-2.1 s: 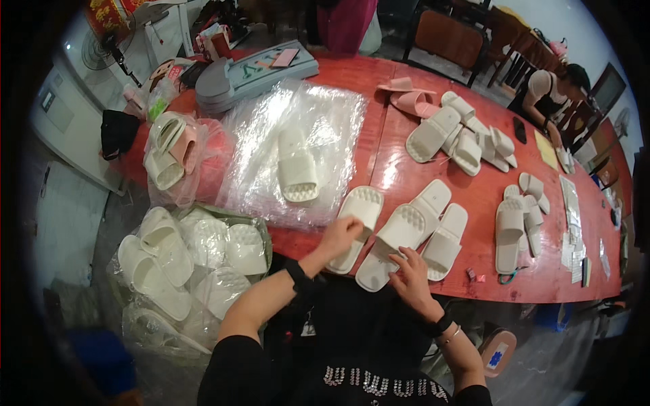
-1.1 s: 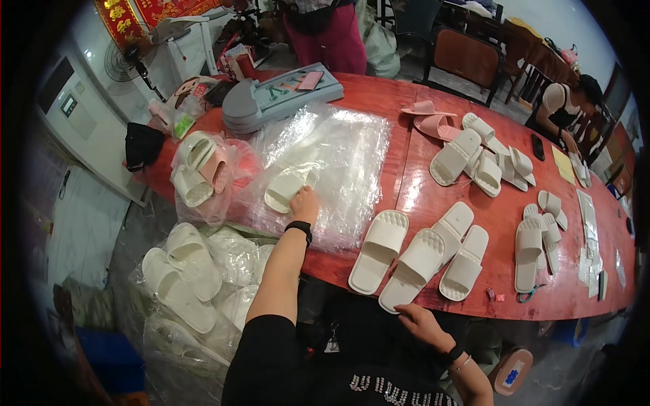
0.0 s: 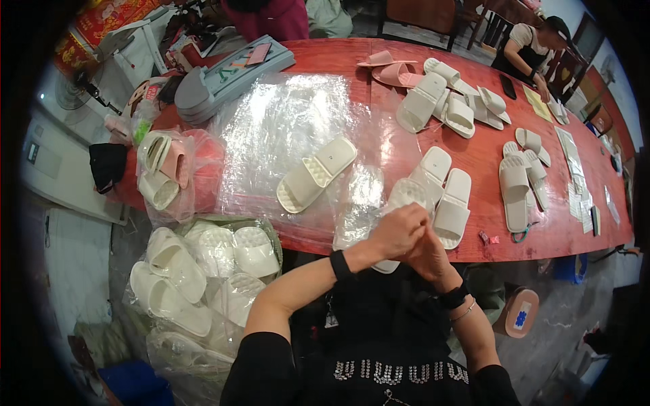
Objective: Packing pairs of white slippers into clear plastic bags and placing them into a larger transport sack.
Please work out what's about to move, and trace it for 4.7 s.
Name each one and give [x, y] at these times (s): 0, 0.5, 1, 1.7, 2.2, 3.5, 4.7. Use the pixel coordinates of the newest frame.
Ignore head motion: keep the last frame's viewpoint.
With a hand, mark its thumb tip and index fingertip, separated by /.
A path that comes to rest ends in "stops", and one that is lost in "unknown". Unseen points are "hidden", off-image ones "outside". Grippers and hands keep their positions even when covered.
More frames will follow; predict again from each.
pair of white slippers: [383, 213] [383, 213] [383, 213] [383, 213] [374, 216] [458, 293] [432, 229]
clear plastic bag: [374, 193] [404, 219] [410, 232] [485, 198] [486, 205] [511, 232] [438, 213]
clear plastic bag: hidden [357, 174] [359, 189] [299, 153] [309, 157] stops
left hand: [422, 225]/[425, 222] [412, 242]/[416, 224] [414, 224]/[413, 220] [321, 169]/[323, 163] [368, 214]/[364, 201] [461, 275]/[470, 274] [417, 293]/[435, 267]
right hand: [430, 224]/[405, 212] [454, 224]/[435, 224] [449, 230]/[446, 223] [518, 220]/[523, 194] [468, 238]/[465, 222] [517, 271]/[513, 236] [475, 234]/[474, 215]

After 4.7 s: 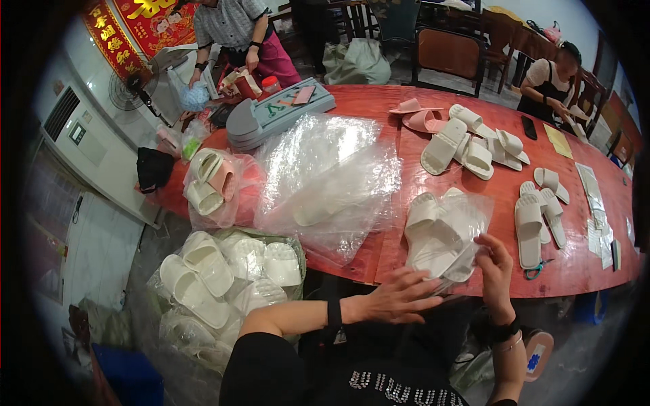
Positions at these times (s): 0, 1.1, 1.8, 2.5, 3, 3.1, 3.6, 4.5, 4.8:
pair of white slippers: [439, 254] [497, 333] [489, 357] [488, 335] hidden hidden hidden hidden hidden
clear plastic bag: [447, 242] [492, 319] [483, 375] [488, 336] hidden hidden hidden hidden hidden
clear plastic bag: [330, 203] [330, 203] [330, 203] [330, 203] [330, 203] [344, 187] [344, 197] [337, 203] [346, 198]
green woven sack: [472, 374] [482, 356] [511, 361] [496, 349] [490, 345] stops
left hand: [421, 314]/[438, 287] [495, 316]/[494, 316] [488, 376]/[495, 379] [497, 296]/[505, 292] [374, 193]/[368, 169] [357, 192]/[348, 175] [332, 141]/[326, 146] [339, 205]/[339, 183] [331, 206]/[329, 187]
right hand: [478, 260]/[477, 242] [459, 366]/[467, 365] outside [468, 360]/[475, 350] [465, 344]/[469, 332] [462, 337]/[464, 325] [364, 255]/[365, 246] [361, 246]/[373, 232] [369, 234]/[372, 231]

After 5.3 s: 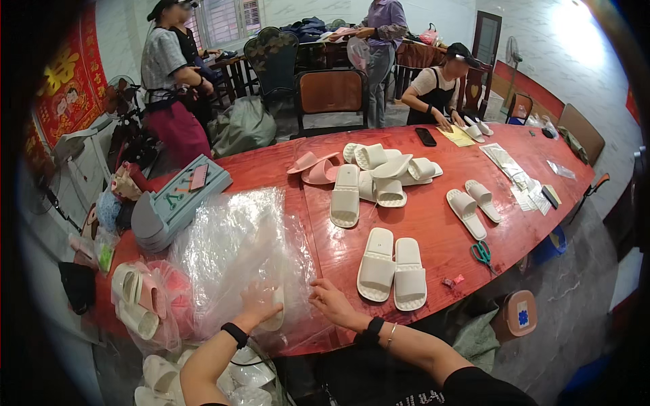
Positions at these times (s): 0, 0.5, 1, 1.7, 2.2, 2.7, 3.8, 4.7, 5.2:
single white slipper: [269, 299] [246, 276] [234, 289] stops
pair of white slippers: [392, 269] [392, 269] [392, 269] [392, 269] [392, 269] [392, 269] [379, 257] [360, 247] [378, 337]
clear plastic bag: [266, 284] [316, 278] [355, 285] [337, 289] [324, 289] [318, 299] [325, 322] [340, 318] [335, 295]
left hand: [281, 308]/[277, 287] [234, 267]/[239, 269] [251, 287]/[241, 271] [347, 297]/[352, 273] [338, 290]/[345, 263] [335, 324]/[340, 306] [384, 254]/[382, 256] [351, 242]/[353, 234] [370, 323]/[382, 312]
right hand: [310, 302]/[312, 298] [351, 283]/[353, 279] [396, 277]/[399, 274] [375, 287]/[378, 287] [362, 310]/[359, 299] [367, 319]/[357, 311] [374, 351]/[363, 349] [380, 333]/[367, 330] [372, 297]/[361, 270]

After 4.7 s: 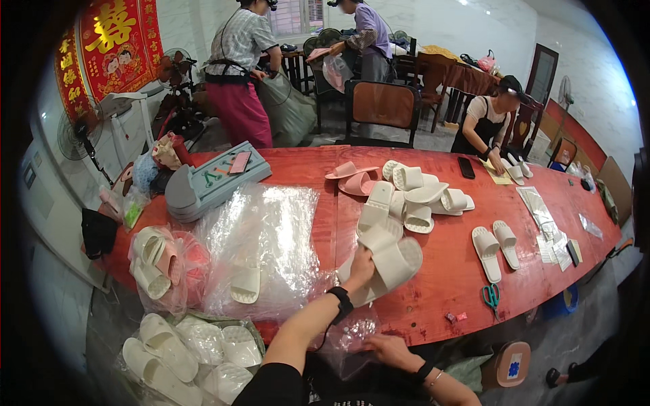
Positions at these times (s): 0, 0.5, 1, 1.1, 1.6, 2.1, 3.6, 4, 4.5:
pair of white slippers: [382, 264] [368, 352] [320, 325] [327, 330] [323, 315] [351, 305] [366, 310] [360, 312] [364, 323]
clear plastic bag: [343, 325] [346, 302] [345, 286] [346, 288] [352, 282] [390, 280] [402, 283] [412, 288] [429, 289]
left hand: [375, 257]/[379, 250] [367, 336]/[382, 330] [328, 314]/[334, 306] [330, 316]/[335, 305] [328, 301]/[328, 299] [342, 290]/[348, 285] [354, 304]/[354, 302] [358, 310]/[357, 308] [368, 326]/[367, 321]
right hand: [375, 349]/[365, 342] [378, 314]/[376, 286] [375, 326]/[367, 293] [369, 327]/[368, 290] [357, 345]/[348, 312] [355, 343]/[352, 312] [387, 351]/[385, 337] [388, 349]/[386, 331] [401, 335]/[398, 314]

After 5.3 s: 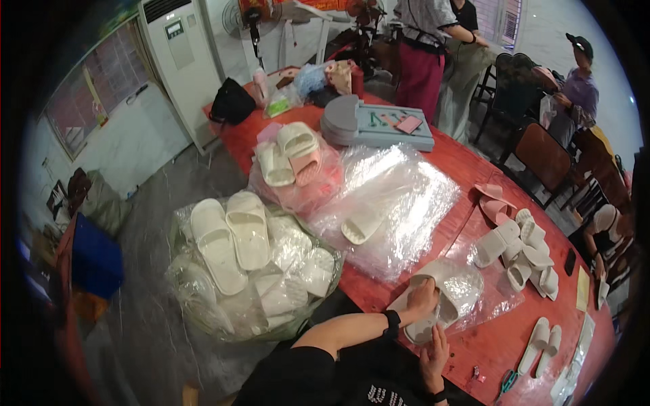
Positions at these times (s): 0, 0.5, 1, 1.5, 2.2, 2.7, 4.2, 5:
pair of white slippers: [437, 299] [443, 294] [439, 314] [445, 316] [443, 313] [443, 312] [424, 307] hidden
clear plastic bag: [469, 294] [480, 296] [478, 316] [481, 320] [479, 314] [479, 316] [485, 321] [495, 333]
left hand: [434, 289]/[430, 286] [443, 293]/[448, 294] [438, 285]/[450, 269] [446, 283]/[453, 267] [461, 281]/[464, 273] [456, 272]/[452, 274] [371, 292]/[387, 288] [393, 287]/[403, 298]
right hand: [429, 348]/[436, 327] [410, 345]/[428, 328] [402, 349]/[417, 336] [429, 345]/[456, 348] [425, 338]/[456, 330] [426, 338]/[455, 332] [455, 302]/[458, 301] [433, 322]/[436, 318]

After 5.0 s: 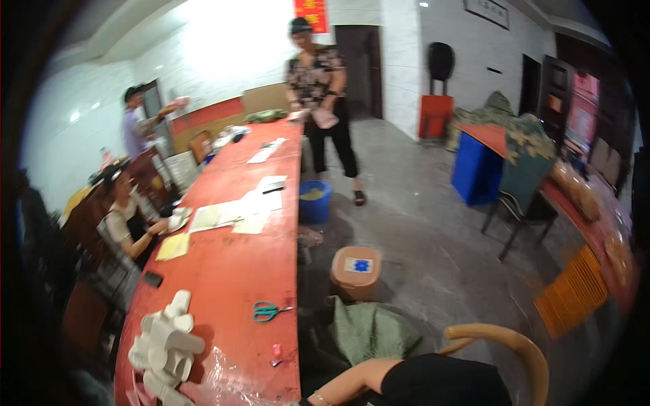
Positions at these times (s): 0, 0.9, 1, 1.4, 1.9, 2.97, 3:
clear plastic bag: [234, 386] [243, 400] [230, 388] [233, 386] [237, 383] [238, 391] [238, 391]
left hand: outside outside outside [275, 396]/[267, 382] [267, 401]/[250, 389] outside outside
right hand: outside outside outside outside outside outside/[274, 405] outside/[274, 405]

